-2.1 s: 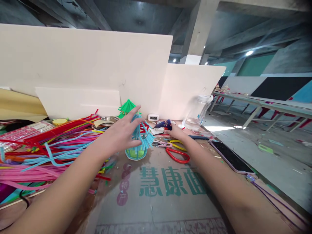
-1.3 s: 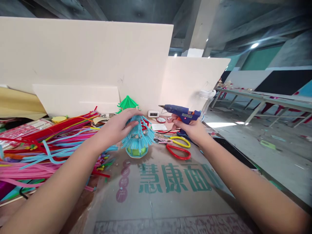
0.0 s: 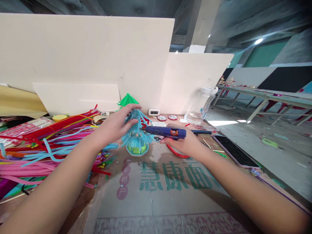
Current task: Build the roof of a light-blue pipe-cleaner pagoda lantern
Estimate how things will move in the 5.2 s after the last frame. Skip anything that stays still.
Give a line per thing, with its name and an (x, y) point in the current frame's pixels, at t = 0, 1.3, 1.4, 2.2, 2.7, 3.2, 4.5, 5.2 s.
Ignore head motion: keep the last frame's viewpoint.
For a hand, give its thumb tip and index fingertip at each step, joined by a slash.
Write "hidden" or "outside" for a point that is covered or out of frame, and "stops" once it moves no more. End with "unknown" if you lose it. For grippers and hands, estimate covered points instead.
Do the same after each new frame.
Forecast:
dark blue hot glue gun: (166, 132) (166, 133) (166, 133) (178, 117) (165, 121) stops
left hand: (137, 120)/(140, 108) (137, 120)/(140, 108) (136, 120)/(139, 108) (137, 121)/(137, 111) (135, 119)/(135, 110) (137, 121)/(138, 108) (111, 118)/(113, 120) (100, 113)/(98, 116)
right hand: (159, 141)/(163, 138) (158, 141)/(162, 136) (157, 141)/(162, 136) (174, 120)/(173, 121) (165, 121)/(166, 119) (164, 122)/(166, 131) (138, 173)/(132, 172) (140, 169)/(133, 169)

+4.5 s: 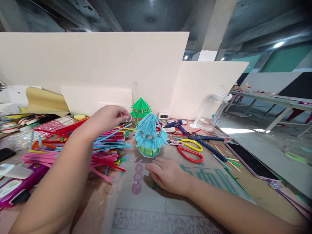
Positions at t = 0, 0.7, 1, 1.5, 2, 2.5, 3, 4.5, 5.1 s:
long light-blue pipe cleaner: hidden (112, 116) (129, 136) (157, 146) (161, 167) (161, 169) (163, 169) (159, 168) (158, 171)
left hand: (130, 119)/(130, 121) (120, 115)/(118, 117) (136, 100)/(131, 106) (159, 128)/(152, 132) (141, 101)/(144, 108) (148, 114)/(152, 110) (153, 121)/(155, 117) (154, 114)/(153, 113) (157, 114)/(154, 114)
right hand: (152, 171)/(147, 170) (154, 169)/(147, 167) (156, 154)/(153, 158) (154, 149)/(155, 156) (154, 155)/(152, 161) (156, 150)/(152, 154) (158, 150)/(153, 153) (155, 152)/(150, 157) (152, 150)/(147, 156)

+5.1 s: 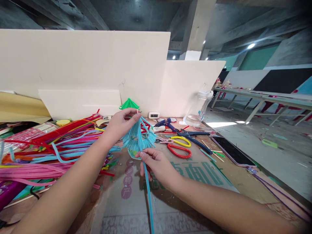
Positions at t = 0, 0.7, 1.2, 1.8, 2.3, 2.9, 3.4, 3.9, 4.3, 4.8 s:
long light-blue pipe cleaner: (146, 171) (145, 169) (146, 170) (145, 172) (145, 171) (144, 170) (145, 170) (143, 172) (143, 173) (139, 171)
left hand: (142, 114)/(140, 114) (141, 115)/(140, 113) (139, 114)/(139, 115) (142, 117)/(138, 114) (140, 118)/(140, 115) (144, 122)/(140, 116) (141, 117)/(141, 115) stops
right hand: (139, 151)/(136, 158) (139, 151)/(135, 159) (140, 152)/(138, 158) (139, 152)/(136, 158) (137, 154)/(135, 161) (137, 154)/(134, 162) (138, 153)/(135, 160) (135, 155)/(132, 161) (137, 155)/(134, 163) (147, 175)/(157, 181)

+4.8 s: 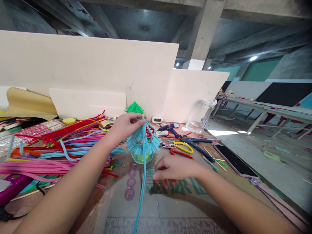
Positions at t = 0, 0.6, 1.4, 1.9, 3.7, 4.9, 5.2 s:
dark blue hot glue gun: (167, 127) (168, 128) (181, 110) (177, 115) hidden (176, 129) (176, 129)
long light-blue pipe cleaner: (144, 174) (145, 171) (144, 171) (143, 168) (143, 159) stops
long translucent glue stick: hidden hidden hidden hidden hidden (207, 102) (262, 39)
left hand: (146, 120)/(145, 118) (148, 123)/(143, 116) (146, 124)/(148, 121) (146, 125)/(146, 123) (115, 92)/(117, 93) (178, 116)/(174, 117) (213, 106)/(206, 113)
right hand: (151, 178)/(161, 185) (170, 134)/(173, 128) (174, 117)/(172, 115) (173, 119)/(171, 118) (146, 116)/(147, 114) (244, 98)/(238, 96) (215, 104)/(202, 98)

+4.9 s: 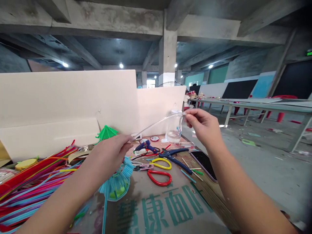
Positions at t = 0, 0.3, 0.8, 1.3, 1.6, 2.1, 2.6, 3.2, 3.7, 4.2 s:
dark blue hot glue gun: (145, 146) (145, 146) (145, 146) (149, 144) (148, 144) (149, 144) (149, 144) (149, 144) (149, 138) (150, 131)
long translucent glue stick: (158, 122) (176, 70) (178, 119) (176, 123) (177, 123) (173, 122) (174, 129) (174, 131) (181, 138) (192, 147)
left hand: (132, 142)/(134, 141) (161, 126)/(160, 132) (150, 135)/(149, 129) (147, 144)/(147, 139) (147, 143)/(148, 140) (147, 144)/(148, 140) (147, 144)/(148, 140) (147, 144)/(148, 140) (169, 137)/(166, 128) (93, 136)/(97, 136)
right hand: (187, 113)/(184, 111) (166, 122)/(158, 116) (162, 127)/(161, 129) (159, 133)/(158, 133) (160, 133)/(159, 133) (156, 135)/(158, 137) (155, 136)/(156, 138) (155, 135)/(154, 136) unknown

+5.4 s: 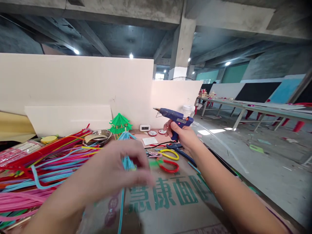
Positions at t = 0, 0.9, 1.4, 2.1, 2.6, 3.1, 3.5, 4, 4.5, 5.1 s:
dark blue hot glue gun: (175, 117) (160, 129) (161, 130) (159, 132) (157, 133) (157, 133) (157, 134) (157, 132) (155, 135) (156, 137)
long light-blue pipe cleaner: (122, 198) (122, 198) (120, 193) (122, 190) (122, 190) (121, 187) (121, 187) (122, 183) hidden hidden
long translucent glue stick: (222, 143) (208, 155) (211, 152) (213, 154) (211, 154) (212, 153) (212, 154) (211, 156) (211, 157) (213, 156)
left hand: (152, 163)/(143, 168) (90, 127)/(98, 129) (124, 156)/(114, 158) (108, 157)/(101, 160) (122, 155)/(111, 164) (102, 153)/(99, 157) (115, 131)/(114, 133) (122, 138)/(120, 142) (122, 131)/(124, 127) (128, 137)/(130, 134)
right hand: (172, 122)/(167, 129) (157, 135)/(155, 141) (156, 135)/(155, 142) (155, 138)/(154, 144) (152, 140)/(152, 145) (152, 140)/(152, 144) (153, 139)/(149, 142) (153, 138)/(151, 142) (151, 141)/(150, 147) (151, 143)/(154, 147)

